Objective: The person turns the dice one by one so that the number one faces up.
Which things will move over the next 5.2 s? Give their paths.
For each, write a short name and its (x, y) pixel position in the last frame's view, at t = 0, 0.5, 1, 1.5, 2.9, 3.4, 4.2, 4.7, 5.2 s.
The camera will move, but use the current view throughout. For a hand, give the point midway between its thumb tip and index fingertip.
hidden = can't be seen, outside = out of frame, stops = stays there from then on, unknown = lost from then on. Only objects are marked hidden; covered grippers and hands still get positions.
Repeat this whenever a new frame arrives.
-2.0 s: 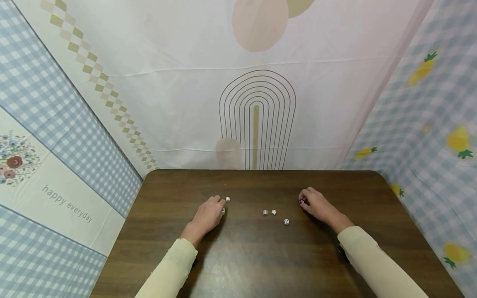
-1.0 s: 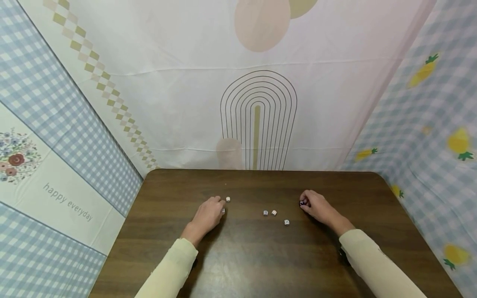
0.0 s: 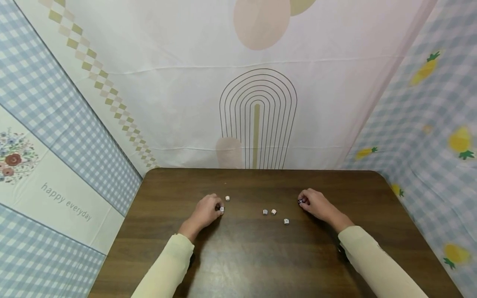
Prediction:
blue die: (300, 202) (301, 202) (301, 202) (302, 203) (285, 197) stops
right hand: (300, 202) (301, 202) (302, 203) (302, 204) (286, 199) (287, 197) (290, 214) (286, 221) (286, 222)

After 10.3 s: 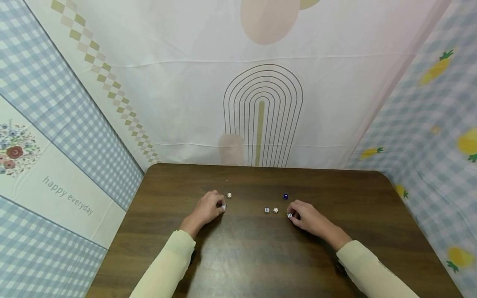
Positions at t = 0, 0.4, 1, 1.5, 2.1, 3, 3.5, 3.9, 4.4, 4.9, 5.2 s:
white die: (290, 215) (288, 216) (289, 216) (290, 216) (290, 217) (291, 217) (296, 209) (296, 202) (291, 197) stops
right hand: (290, 216) (289, 216) (289, 216) (291, 217) (291, 217) (291, 217) (296, 210) (296, 203) (292, 198) stops

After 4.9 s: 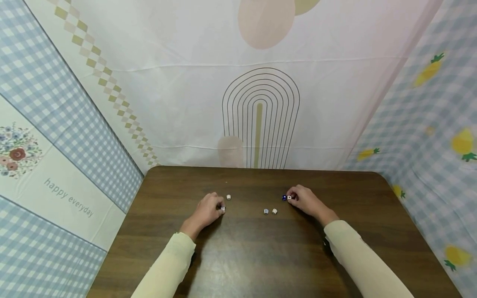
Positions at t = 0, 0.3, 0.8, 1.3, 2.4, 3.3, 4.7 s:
right hand: (289, 198) (289, 198) (288, 198) (287, 198) (278, 211) stops

